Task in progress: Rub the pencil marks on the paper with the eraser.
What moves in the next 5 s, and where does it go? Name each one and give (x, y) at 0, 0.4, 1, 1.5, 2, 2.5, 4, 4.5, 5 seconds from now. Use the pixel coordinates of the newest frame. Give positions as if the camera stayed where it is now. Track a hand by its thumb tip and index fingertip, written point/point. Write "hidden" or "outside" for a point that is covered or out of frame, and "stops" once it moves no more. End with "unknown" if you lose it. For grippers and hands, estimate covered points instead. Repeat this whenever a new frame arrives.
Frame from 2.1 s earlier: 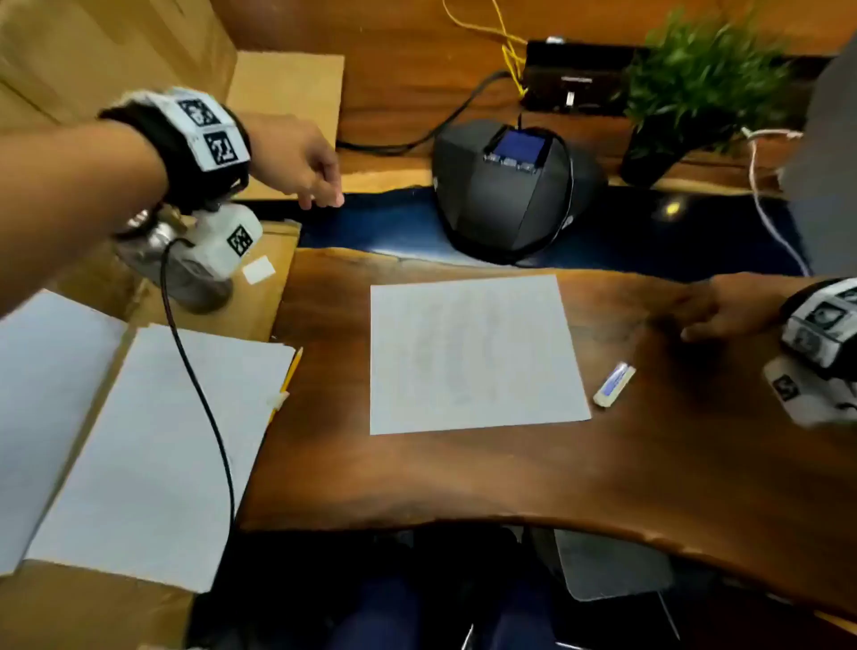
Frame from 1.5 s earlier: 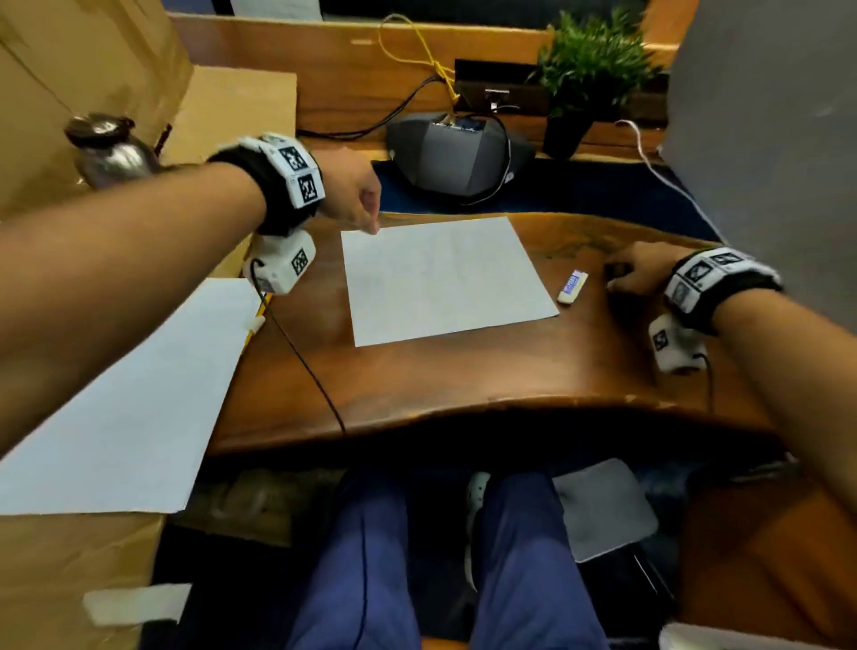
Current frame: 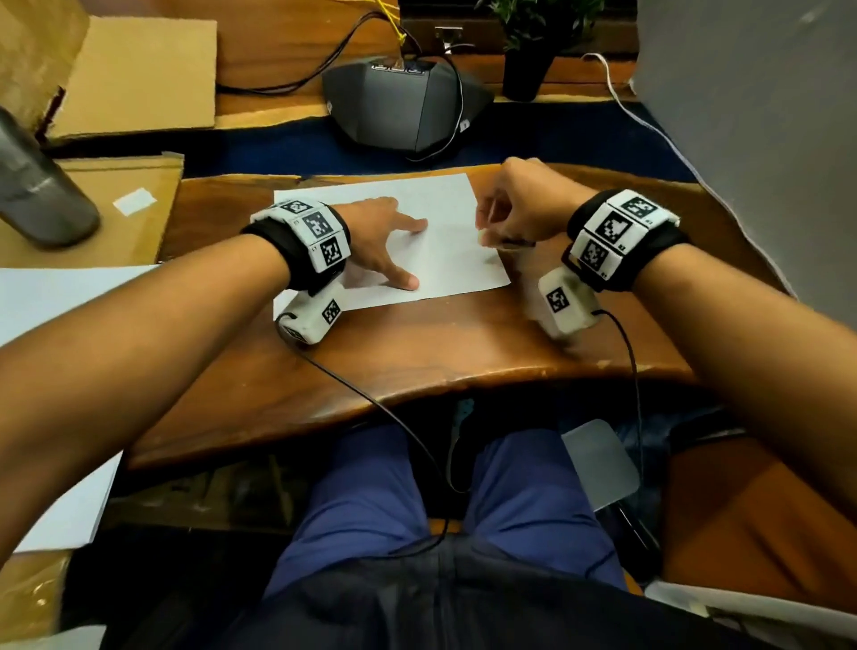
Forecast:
white eraser with blue sleeve: (512, 243) (468, 221) (458, 234) (449, 242) (443, 263) (453, 244) (464, 255) (478, 241) (464, 270)
left hand: (418, 280)/(420, 217) (421, 294)/(418, 226) (420, 295)/(445, 222) (417, 297)/(445, 225) (413, 295)/(441, 221) (434, 301)/(440, 221) (408, 309)/(454, 232) (410, 308)/(458, 235) (405, 310)/(460, 229)
right hand: (485, 238)/(486, 229) (454, 236)/(455, 230) (449, 244)/(446, 239) (442, 256)/(440, 250) (440, 275)/(438, 270) (448, 259)/(445, 251) (458, 273)/(454, 268) (465, 260)/(463, 256) (459, 285)/(460, 279)

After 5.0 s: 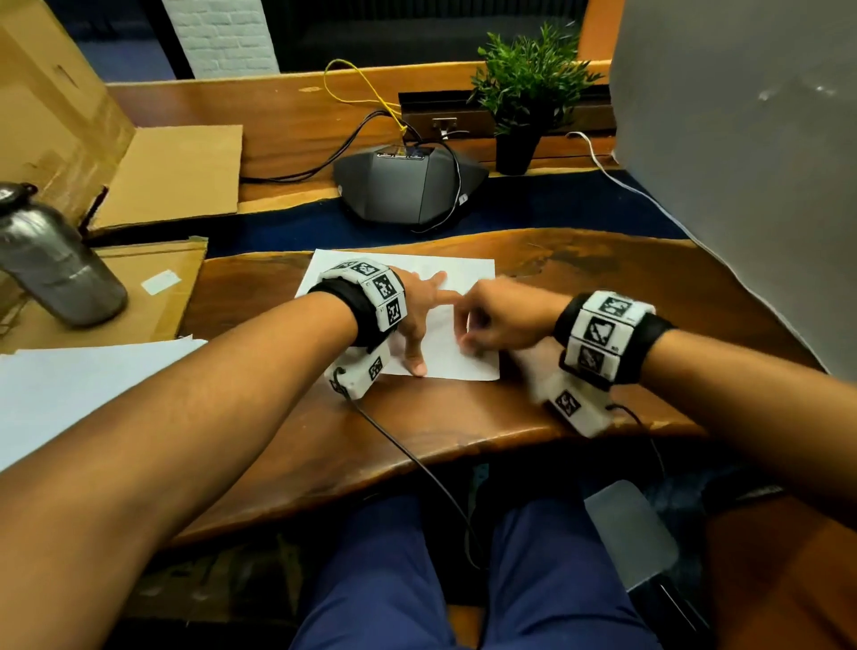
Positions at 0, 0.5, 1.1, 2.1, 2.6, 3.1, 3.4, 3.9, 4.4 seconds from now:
white eraser with blue sleeve: (470, 331) (484, 303) (488, 316) (451, 344) (458, 268) (443, 285) (424, 320) (445, 273) (443, 281)
left hand: (414, 373)/(464, 292) (421, 378)/(467, 297) (422, 377)/(468, 295) (423, 376)/(463, 291) (394, 357)/(423, 283) (391, 367)/(423, 285) (389, 369)/(426, 290) (389, 366)/(426, 284) (388, 368)/(423, 284)
right hand: (466, 346)/(466, 340) (471, 322)/(470, 318) (480, 334)/(478, 331) (445, 355)/(445, 351) (447, 290)/(445, 285) (432, 307)/(430, 302) (417, 339)/(414, 335) (436, 291)/(436, 289) (438, 299)/(436, 297)

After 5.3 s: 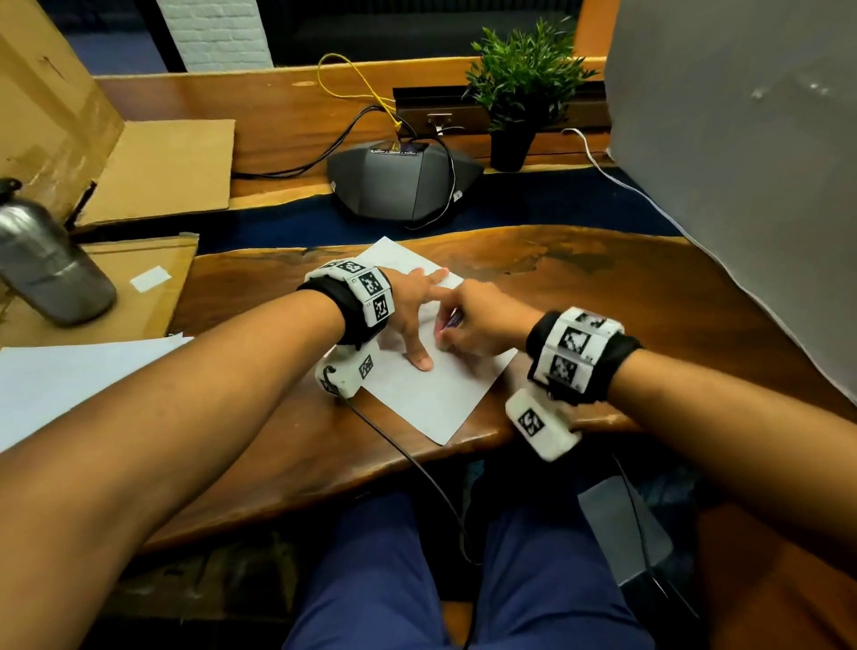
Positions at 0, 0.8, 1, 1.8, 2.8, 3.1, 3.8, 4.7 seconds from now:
white eraser with blue sleeve: (454, 320) (475, 307) (479, 299) (476, 309) (480, 324) (477, 321) (491, 299) (457, 345)
right hand: (445, 337)/(442, 335) (465, 319)/(465, 318) (470, 315)/(468, 314) (465, 325)/(464, 321) (469, 346)/(467, 339) (470, 339)/(465, 334) (477, 319)/(476, 318) (448, 359)/(446, 354)

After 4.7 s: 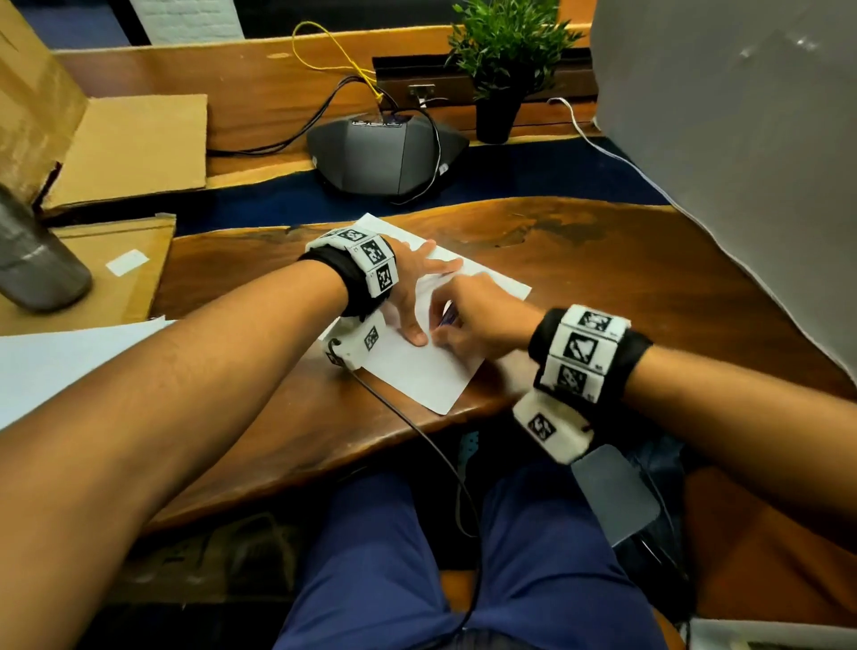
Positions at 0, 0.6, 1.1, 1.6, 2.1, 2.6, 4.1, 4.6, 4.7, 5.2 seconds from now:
white paper sheet with faint pencil marks: (410, 308) (405, 309) (405, 309) (405, 308) (404, 308) (405, 305) (404, 307) (412, 295) (427, 292) (479, 293)
white eraser with blue sleeve: (447, 319) (483, 283) (455, 320) (481, 299) (513, 263) (513, 245) (483, 316) (529, 279) (538, 297) (531, 296)
left hand: (418, 348)/(457, 260) (418, 374)/(467, 279) (423, 375)/(469, 280) (422, 375)/(470, 279) (423, 376)/(472, 276) (422, 373)/(474, 276) (424, 372)/(478, 272) (397, 358)/(480, 284) (393, 355)/(474, 289) (398, 299)/(431, 236)
right hand: (439, 334)/(437, 329) (475, 293)/(474, 294) (450, 334)/(449, 330) (470, 318)/(469, 314) (502, 281)/(501, 280) (495, 262)/(495, 260) (476, 331)/(478, 328) (515, 301)/(516, 299) (524, 318)/(525, 316) (518, 319)/(514, 316)

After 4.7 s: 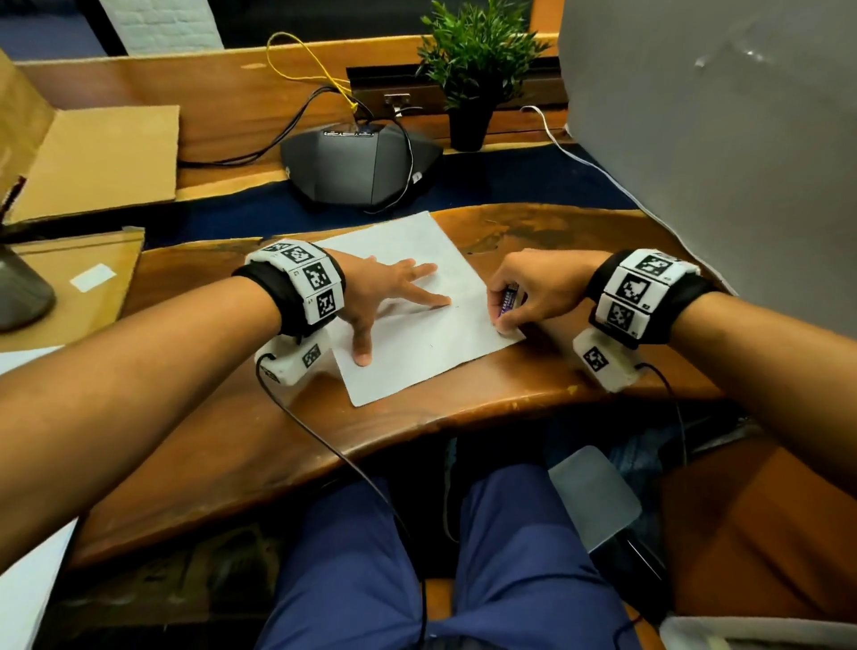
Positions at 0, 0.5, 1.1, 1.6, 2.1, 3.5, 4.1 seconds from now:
white paper sheet with faint pencil marks: (399, 300) (452, 299) (456, 293) (454, 294) (457, 293) (460, 297) (465, 306)
white eraser with blue sleeve: (508, 303) (501, 302) (430, 280) (394, 275) (401, 324) (440, 294) (433, 270)
left hand: (364, 364)/(446, 296) (370, 308)/(402, 244) (415, 369)/(370, 317) (411, 367)/(379, 277) (411, 368)/(373, 275) (396, 355)/(422, 267) (417, 374)/(407, 276)
right hand: (495, 324)/(496, 321) (489, 325)/(485, 322) (418, 304)/(420, 292) (383, 303)/(388, 290) (398, 355)/(394, 345) (430, 326)/(431, 310) (422, 298)/(423, 285)

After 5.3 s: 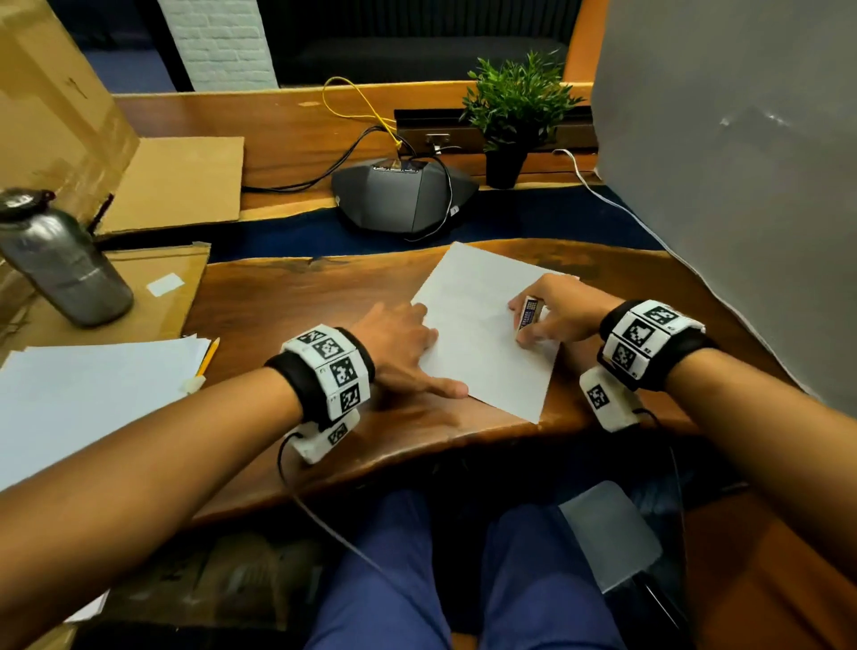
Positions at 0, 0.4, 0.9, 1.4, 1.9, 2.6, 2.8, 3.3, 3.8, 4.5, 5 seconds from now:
white paper sheet with faint pencil marks: (490, 326) (462, 320) (454, 321) stops
white eraser with blue sleeve: (529, 315) (491, 301) (452, 304) (425, 301) (425, 301) (449, 285) (439, 304) (440, 307) (442, 312) (445, 300) (461, 287)
left hand: (470, 389)/(429, 344) (469, 408)/(447, 364) (426, 376)/(425, 289) (426, 374)/(429, 291) (427, 377)/(430, 295) (428, 378)/(436, 297) (426, 377)/(436, 298) (426, 379)/(436, 297) (424, 378)/(438, 296) stops
right hand: (519, 341)/(517, 323) (487, 325)/(489, 316) (444, 327)/(448, 317) (415, 326)/(423, 317) (416, 326)/(424, 317) (434, 315)/(443, 304) (426, 330)/(434, 319) (429, 331)/(438, 318) (433, 334)/(440, 322) (438, 323)/(444, 313) (451, 314)/(457, 304)

